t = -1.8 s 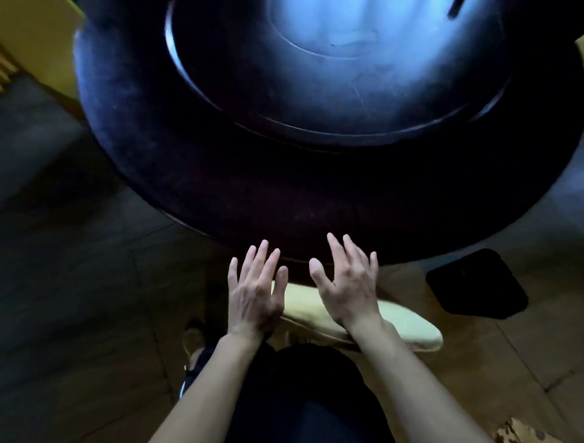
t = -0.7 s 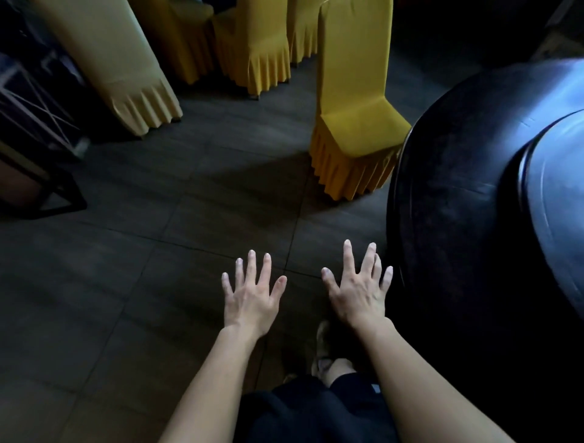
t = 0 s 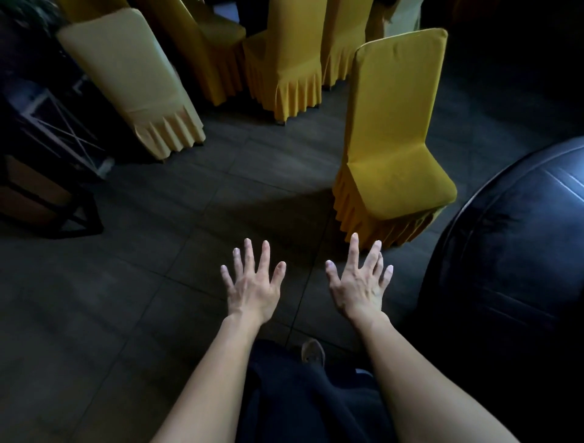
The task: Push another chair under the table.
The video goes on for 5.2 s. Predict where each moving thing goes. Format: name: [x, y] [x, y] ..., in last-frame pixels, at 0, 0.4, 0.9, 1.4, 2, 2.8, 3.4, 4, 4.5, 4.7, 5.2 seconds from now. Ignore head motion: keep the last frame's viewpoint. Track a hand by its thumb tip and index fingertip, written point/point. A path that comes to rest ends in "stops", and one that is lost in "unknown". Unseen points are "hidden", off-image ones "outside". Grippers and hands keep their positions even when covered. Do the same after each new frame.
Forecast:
left hand: [281, 263]/[263, 240] [270, 200]/[256, 185] [237, 127]/[229, 120] [255, 77]/[247, 73] [305, 21]/[298, 17] outside [425, 16]/[446, 16] [420, 40]/[430, 62] [419, 48]/[428, 60] [419, 49]/[429, 58] [427, 58]/[436, 67]
right hand: [331, 261]/[359, 234] [314, 199]/[339, 174] [276, 126]/[300, 108] [294, 85]/[314, 69] [345, 28]/[364, 13] [383, 17]/[400, 22] [399, 53]/[400, 66] [404, 49]/[402, 66] [398, 47]/[391, 63] [396, 47]/[391, 63] [401, 58]/[400, 75]

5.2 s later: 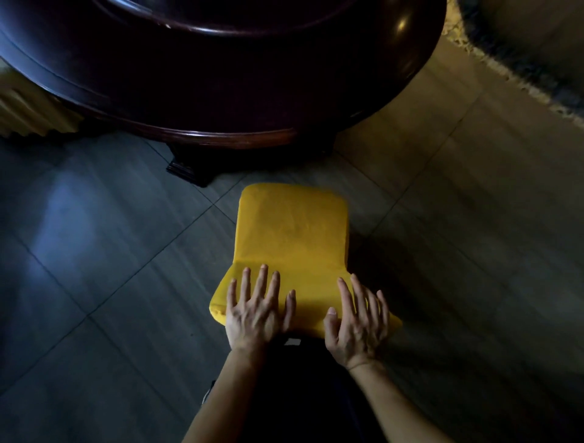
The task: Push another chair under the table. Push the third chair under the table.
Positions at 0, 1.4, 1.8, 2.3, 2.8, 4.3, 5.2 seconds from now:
golden yellow covered chair: [294, 260] [304, 173] [321, 166] [337, 184] [337, 184] hidden hidden
left hand: [287, 290]/[272, 275] [297, 113]/[280, 113] [314, 105]/[299, 121] [228, 115]/[213, 100] outside outside outside
right hand: [332, 310]/[341, 281] [331, 121]/[335, 101] [342, 110]/[344, 95] [251, 113]/[264, 87] [17, 98]/[34, 63] outside outside

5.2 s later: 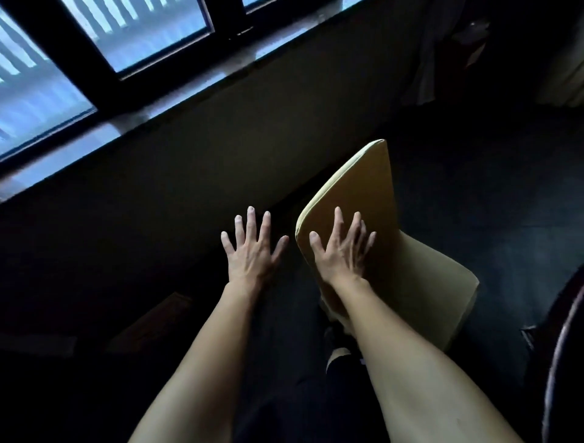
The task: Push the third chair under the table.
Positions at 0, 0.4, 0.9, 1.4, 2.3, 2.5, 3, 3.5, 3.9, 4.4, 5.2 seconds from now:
beige covered chair: [388, 247] [388, 247] [373, 245] [374, 244] [372, 248] [376, 250] [373, 249] [382, 261] [411, 276] [464, 309] [477, 354]
left hand: [284, 238]/[264, 212] [312, 175]/[299, 153] [356, 171]/[375, 161] [362, 175]/[379, 182] [362, 185]/[373, 195] [362, 186]/[374, 196] [362, 184]/[379, 192] [371, 196]/[386, 202] [410, 210]/[421, 215] [508, 260]/[534, 271] outside
right hand: [315, 232]/[339, 209] [301, 196]/[336, 184] [310, 194]/[341, 190] [341, 173]/[352, 201] [349, 191]/[353, 214] [348, 191]/[361, 218] [350, 193]/[357, 221] [356, 207]/[366, 236] [394, 221]/[411, 252] [488, 271]/[522, 317] [573, 354]/outside

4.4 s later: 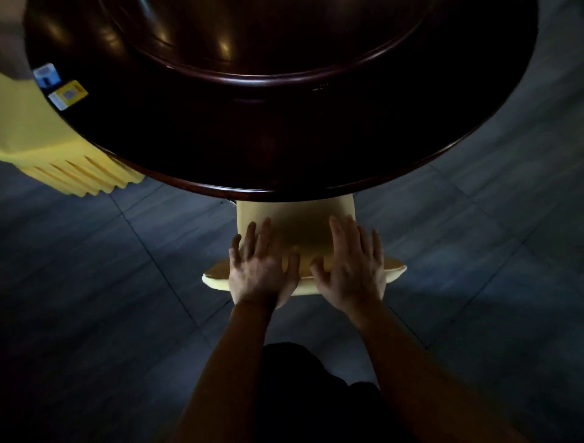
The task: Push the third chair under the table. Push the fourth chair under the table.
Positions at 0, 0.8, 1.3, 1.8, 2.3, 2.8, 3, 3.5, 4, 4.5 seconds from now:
beige covered chair: [301, 251] [323, 243] [221, 202] stops
left hand: [297, 250]/[282, 227] [315, 183]/[300, 182] [243, 208]/[216, 195] [26, 370]/outside outside outside outside outside outside outside
right hand: [315, 259]/[337, 220] [338, 184]/[348, 158] [275, 181]/[292, 146] [63, 313]/[64, 264] outside outside outside outside outside outside

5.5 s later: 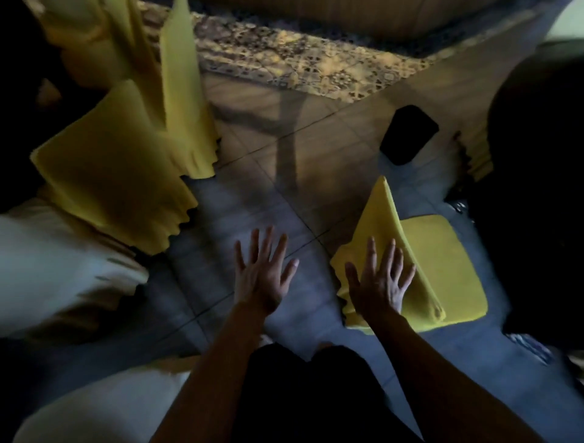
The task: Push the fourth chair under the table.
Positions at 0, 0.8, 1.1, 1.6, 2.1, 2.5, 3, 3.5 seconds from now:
light yellow covered chair: [415, 269] [415, 269] [395, 258] [396, 261] [409, 256] [429, 250] [450, 235] [457, 238]
left hand: [294, 262]/[281, 237] [374, 193]/[374, 175] [400, 215]/[403, 204] [405, 212]/[404, 203] [428, 204]/[429, 196] [469, 197]/[465, 190] [519, 172]/[506, 170] [560, 163]/[550, 159]
right hand: [348, 264]/[371, 242] [397, 219]/[427, 220] [404, 219]/[435, 228] [404, 229]/[429, 236] [430, 221]/[453, 229] [473, 213]/[495, 221] [522, 187]/[546, 192] [556, 173]/outside

